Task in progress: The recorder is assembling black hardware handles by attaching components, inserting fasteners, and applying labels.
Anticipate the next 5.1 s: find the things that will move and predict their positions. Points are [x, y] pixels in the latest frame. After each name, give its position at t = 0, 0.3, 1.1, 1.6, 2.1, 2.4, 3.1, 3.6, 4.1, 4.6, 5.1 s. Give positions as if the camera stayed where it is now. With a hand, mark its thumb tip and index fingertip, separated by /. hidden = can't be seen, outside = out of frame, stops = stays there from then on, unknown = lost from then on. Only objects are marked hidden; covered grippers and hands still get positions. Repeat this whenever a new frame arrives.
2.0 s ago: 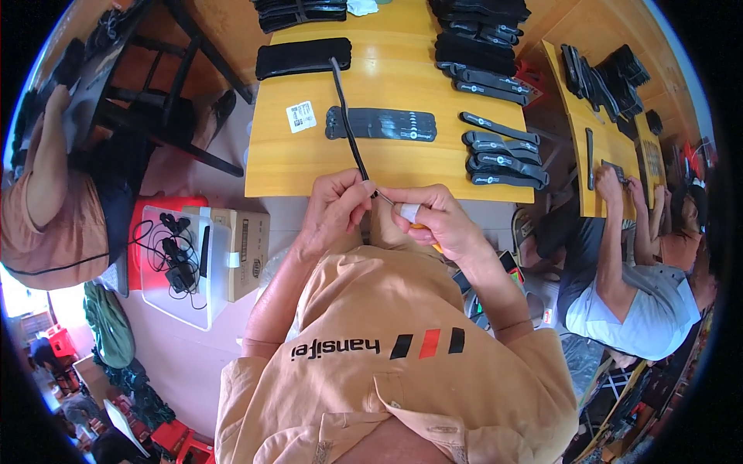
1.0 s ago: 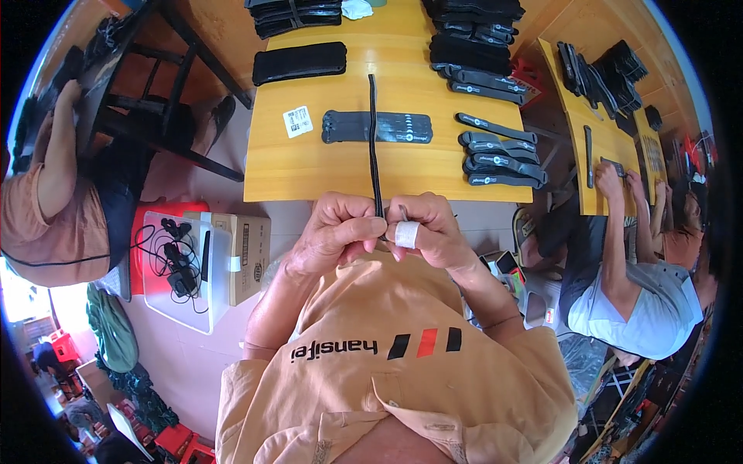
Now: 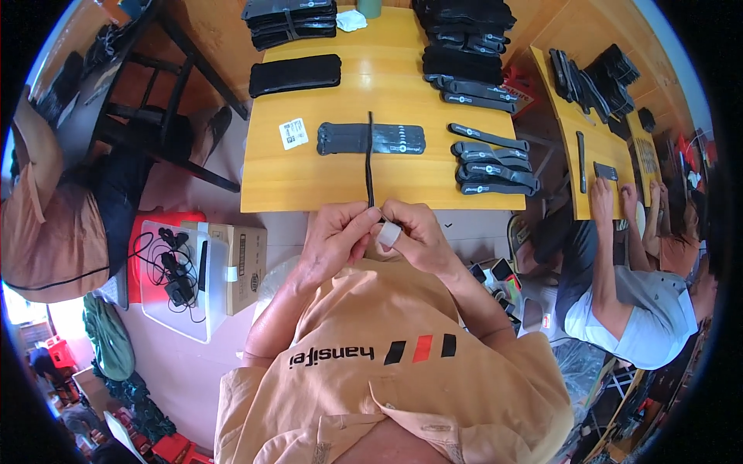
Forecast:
black strap with white logo: [368, 172] [365, 192] [237, 159] [278, 153] stops
black strap with white logo: hidden hidden [563, 124] [475, 122] [365, 199] [371, 169] [372, 152] stops
yellow-handled pointed tool: [400, 228] [403, 242] [572, 173] [536, 193] [449, 198] [449, 173] [440, 155] [438, 153] stops
left hand: [374, 207]/[369, 239] [371, 217]/[362, 251] [225, 194]/[235, 205] [288, 195]/[286, 212] [324, 190]/[337, 185] [318, 167]/[321, 163] [324, 148]/[322, 149] stops
right hand: [375, 228]/[387, 238] [390, 224]/[396, 240] [585, 143]/[575, 145] [533, 165]/[530, 140] [421, 197]/[417, 184] [424, 173]/[424, 165] [423, 155]/[425, 151] stops

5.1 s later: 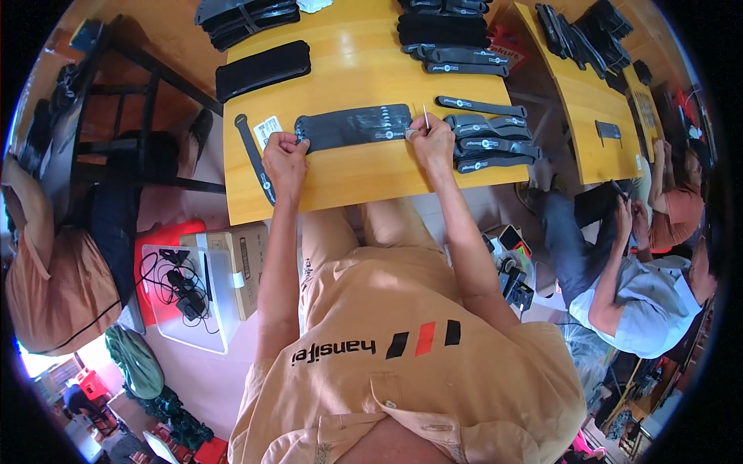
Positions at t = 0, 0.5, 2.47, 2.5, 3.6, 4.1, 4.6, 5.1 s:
black strap with white logo: [255, 159] [251, 155] [248, 185] [249, 188] [275, 210] [277, 217] [288, 222] [287, 214]
left hand: [303, 141]/[297, 142] [262, 176]/[247, 174] [316, 180]/[307, 166] [316, 181]/[307, 166] [324, 179]/[325, 169] stops
right hand: [414, 130]/[416, 128] [407, 164]/[402, 161] [377, 214]/[351, 177] [377, 214]/[351, 176] [372, 209]/[356, 172] [372, 212]/[355, 176] [376, 205]/[356, 172] [387, 208]/[356, 177]

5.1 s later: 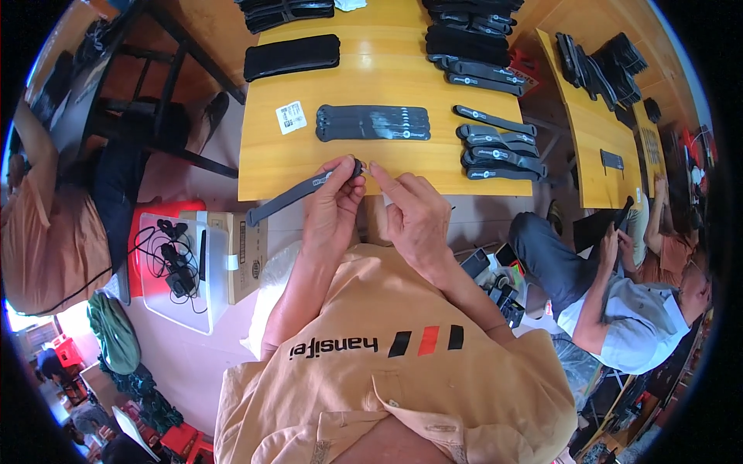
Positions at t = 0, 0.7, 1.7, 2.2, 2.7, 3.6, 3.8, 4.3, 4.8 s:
black strap with white logo: [302, 190] [299, 191] [279, 175] [280, 168] [299, 154] [317, 150] [321, 147] [319, 149] [340, 165]
yellow-handled pointed tool: hidden hidden [409, 200] [373, 193] [381, 202] [395, 219] [405, 226] [408, 233] [415, 233]
left hand: [344, 162]/[344, 158] [350, 165]/[348, 160] [357, 178]/[350, 176] [358, 181]/[350, 180] [342, 162]/[349, 169] [361, 186]/[356, 204] [359, 190]/[352, 206] [362, 185]/[344, 202] [355, 187]/[346, 216]
right hand: [399, 199]/[375, 164] [399, 198]/[380, 165] [395, 210]/[374, 181] [388, 208]/[370, 186] [380, 203]/[358, 175] [392, 209]/[365, 184] [391, 209]/[366, 189] [391, 213]/[365, 187] [389, 220]/[370, 210]

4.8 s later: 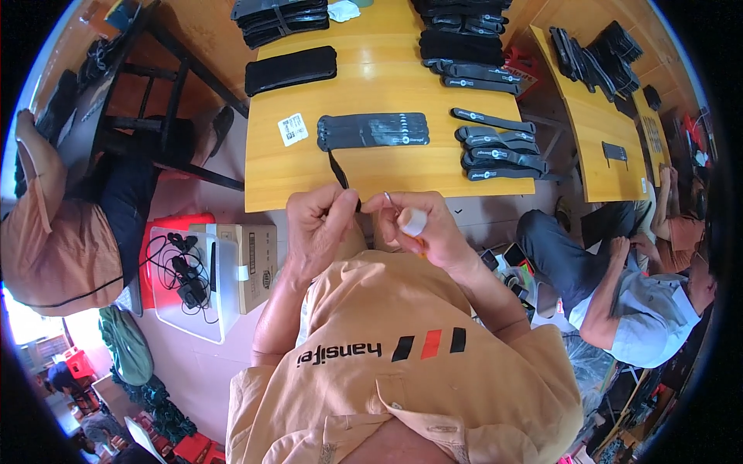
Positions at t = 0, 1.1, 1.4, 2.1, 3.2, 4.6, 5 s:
black strap with white logo: [340, 174] [377, 227] [239, 209] [249, 147] [276, 155] stops
black strap with white logo: hidden [397, 215] [504, 137] [473, 113] [381, 191] [375, 145] [375, 146]
yellow-handled pointed tool: [416, 237] [418, 242] [546, 189] hidden hidden [444, 142] [442, 141]
left hand: [355, 194]/[348, 223] [356, 212]/[344, 244] [159, 223]/[164, 245] [231, 188]/[246, 185] [342, 210]/[343, 203] [327, 144]/[326, 144] [326, 144]/[324, 144]
right hand: [389, 225]/[371, 216] [425, 198]/[421, 220] [586, 148]/[580, 170] [529, 148]/[519, 121] [438, 181]/[433, 170] [429, 144]/[430, 140] [429, 144]/[430, 141]

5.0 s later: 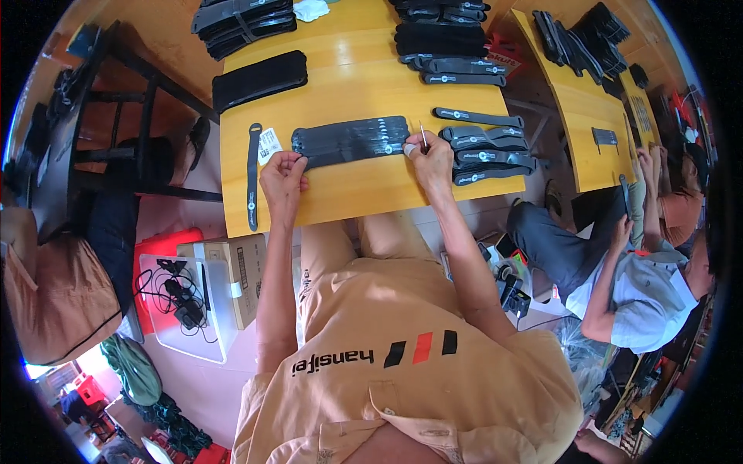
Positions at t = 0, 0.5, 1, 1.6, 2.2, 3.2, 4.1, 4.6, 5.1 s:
black strap with white logo: [252, 175] [252, 175] [252, 175] [252, 175] [254, 165] [323, 195] [353, 158] stops
yellow-handled pointed tool: [425, 143] [422, 141] [421, 142] [423, 140] [425, 146] [403, 214] [426, 149] [424, 146] [423, 144]
left hand: [303, 157]/[301, 157] [303, 156]/[299, 157] [301, 156]/[298, 158] [302, 154]/[295, 158] [253, 178]/[237, 172] [313, 190]/[315, 185] [298, 159]/[297, 162] stops
right hand: [411, 147]/[412, 143] [409, 146]/[411, 144] [408, 146]/[410, 144] [410, 144]/[415, 143] [417, 146]/[417, 143] [379, 192]/[377, 189] [409, 152]/[409, 151] stops

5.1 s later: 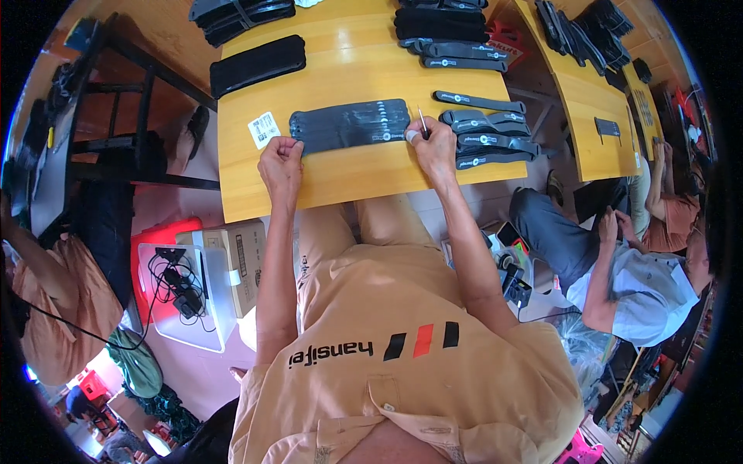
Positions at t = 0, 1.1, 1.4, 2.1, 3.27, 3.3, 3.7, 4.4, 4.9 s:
sheet of overlapping black straps: [349, 123] [349, 123] [349, 123] [349, 123] [355, 123] [355, 123] [362, 117] [319, 139] [290, 157]
yellow-handled pointed tool: [424, 128] [426, 116] [403, 98] [401, 98] hidden hidden hidden [408, 107] [420, 112]
left hand: [299, 142]/[296, 146] [286, 129]/[275, 121] [355, 111]/[337, 83] [330, 118]/[309, 92] [305, 109]/[295, 124] [305, 109]/[296, 123] [348, 94]/[336, 114] unknown
right hand: [412, 132]/[414, 131] [415, 116]/[414, 112] [380, 85]/[383, 83] [382, 90]/[382, 86] [421, 147]/[420, 133] [421, 147]/[420, 133] [421, 151]/[423, 133] [415, 127]/[414, 100] [380, 97]/[367, 99]

